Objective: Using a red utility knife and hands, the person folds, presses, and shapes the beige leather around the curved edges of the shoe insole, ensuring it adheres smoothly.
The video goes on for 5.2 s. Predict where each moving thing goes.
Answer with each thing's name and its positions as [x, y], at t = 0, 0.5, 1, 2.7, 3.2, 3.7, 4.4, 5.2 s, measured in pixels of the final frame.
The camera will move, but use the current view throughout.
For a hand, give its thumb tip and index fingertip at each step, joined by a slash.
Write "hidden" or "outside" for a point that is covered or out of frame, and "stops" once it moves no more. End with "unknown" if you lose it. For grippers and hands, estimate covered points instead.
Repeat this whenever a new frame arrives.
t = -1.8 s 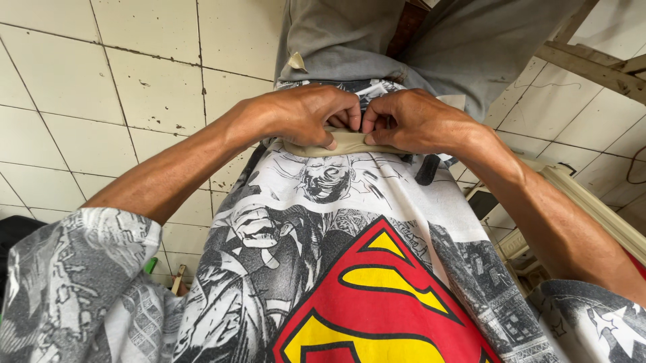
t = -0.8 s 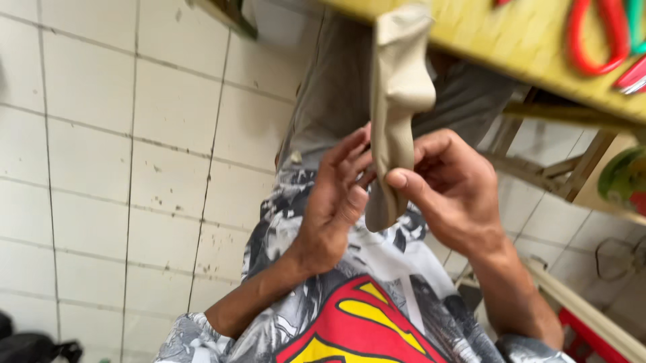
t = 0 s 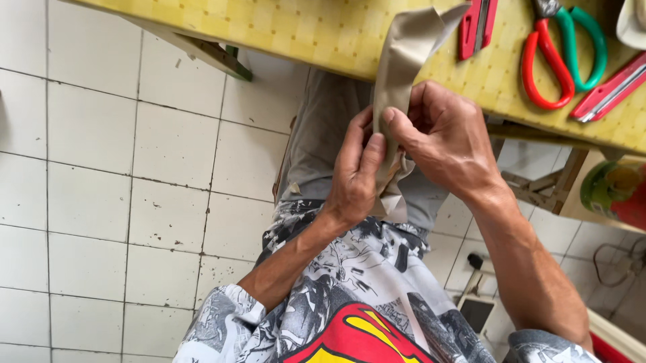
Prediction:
shoe insole wrapped in beige leather: [394, 116] [393, 104] [392, 129] [387, 111] [390, 116] [400, 122] stops
red utility knife with black dial: [477, 25] [477, 25] hidden [538, 25] hidden hidden [481, 151] [467, 130]
left hand: [376, 141]/[382, 109] [379, 139]/[381, 107] [377, 145]/[384, 110] [383, 128]/[389, 117] [373, 133]/[389, 110] [385, 135]/[391, 105] [389, 132]/[396, 106] [386, 129]/[397, 104]
right hand: [389, 119]/[398, 125] [385, 115]/[406, 121] [389, 118]/[411, 127] outside/[527, 7] [608, 227]/[579, 134] unknown

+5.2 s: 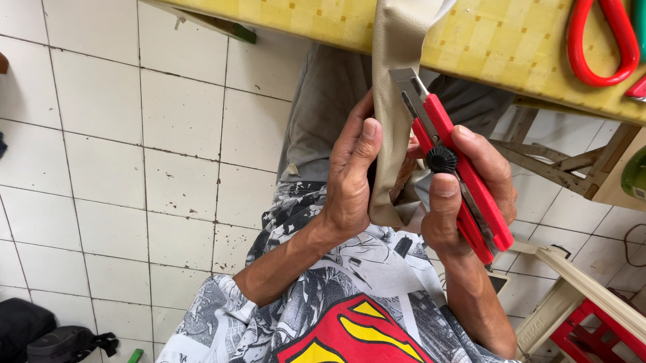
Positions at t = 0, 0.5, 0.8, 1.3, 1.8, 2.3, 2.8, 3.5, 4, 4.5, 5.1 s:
shoe insole wrapped in beige leather: [392, 119] [392, 122] [393, 123] [391, 129] [392, 133] [394, 135] [397, 136] [402, 129] [401, 133] [407, 136] [410, 139]
red utility knife with black dial: [451, 169] [448, 169] [448, 169] [442, 170] [440, 174] [442, 188] [443, 205] [448, 235] [448, 245] [450, 256] [447, 263]
right hand: [443, 184]/[461, 143] [443, 188]/[461, 147] [441, 187]/[460, 147] [435, 190]/[455, 150] [430, 195]/[452, 157] [431, 207]/[455, 170] [431, 225]/[457, 187] [437, 255]/[460, 217] [441, 265]/[458, 227] [439, 276]/[460, 239] [436, 283]/[456, 250]

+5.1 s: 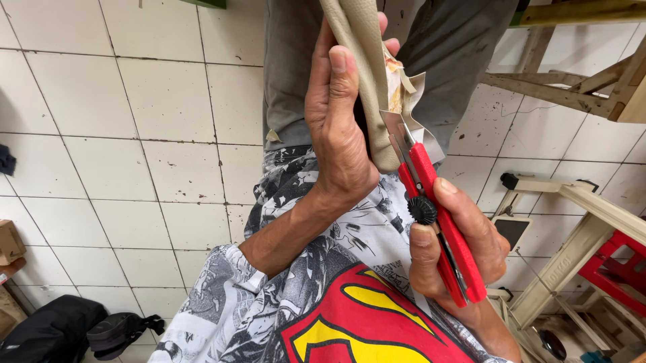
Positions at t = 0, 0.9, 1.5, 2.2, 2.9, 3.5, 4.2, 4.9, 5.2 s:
shoe insole wrapped in beige leather: [373, 69] [363, 79] [349, 55] [344, 46] [342, 39] [348, 32] [348, 39] [347, 61] [338, 59]
red utility knife with black dial: [434, 209] [544, 207] [409, 84] [393, 85] [403, 70] [407, 44] [421, 45] [423, 38] [396, 48]
left hand: [338, 63]/[341, 16] [329, 72]/[348, 23] [328, 80]/[348, 38] [322, 82]/[354, 45] [315, 77]/[348, 41] [321, 72]/[348, 36] [320, 66]/[357, 35] [308, 65]/[354, 62] [301, 59]/[363, 63]
right hand: [422, 232]/[444, 193] [609, 214]/[553, 194] [359, 89]/[382, 108] [352, 84]/[381, 114] [351, 79]/[379, 111] [353, 69]/[367, 74] [364, 65]/[369, 62] [368, 53]/[361, 31] [379, 66]/[337, 35]

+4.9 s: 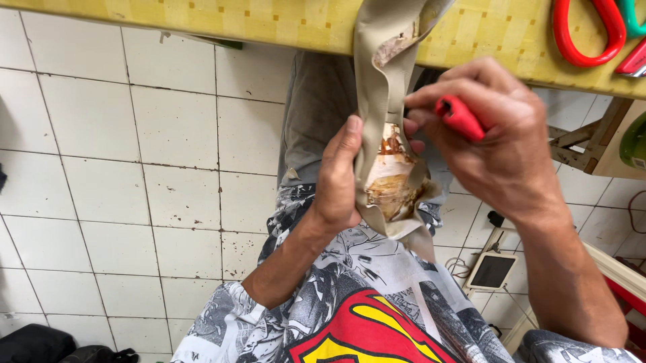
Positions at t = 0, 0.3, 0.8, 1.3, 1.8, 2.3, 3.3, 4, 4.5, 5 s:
shoe insole wrapped in beige leather: [389, 126] [381, 124] [398, 107] [393, 131] [408, 140] [421, 157] [428, 163] [424, 157] [419, 160] [424, 161]
red utility knife with black dial: [460, 119] [437, 124] [443, 121] [442, 117] [451, 183] [474, 222] [472, 203] [473, 196] [469, 186] [581, 269]
left hand: [356, 126]/[394, 127] [348, 120]/[403, 128] [377, 138]/[391, 103] [375, 136]/[390, 101] [384, 135]/[396, 100] [396, 135]/[409, 102] [408, 141]/[439, 138] [401, 137]/[424, 128] [397, 137]/[427, 131] [391, 140]/[435, 137]
right hand: [412, 124]/[409, 108] [419, 134]/[390, 110] [390, 134]/[448, 151] [397, 125]/[452, 147] [398, 198]/[413, 201] [422, 227]/[426, 222] [417, 214]/[457, 222] [424, 211]/[438, 209] [423, 198]/[431, 204] outside/[615, 210]

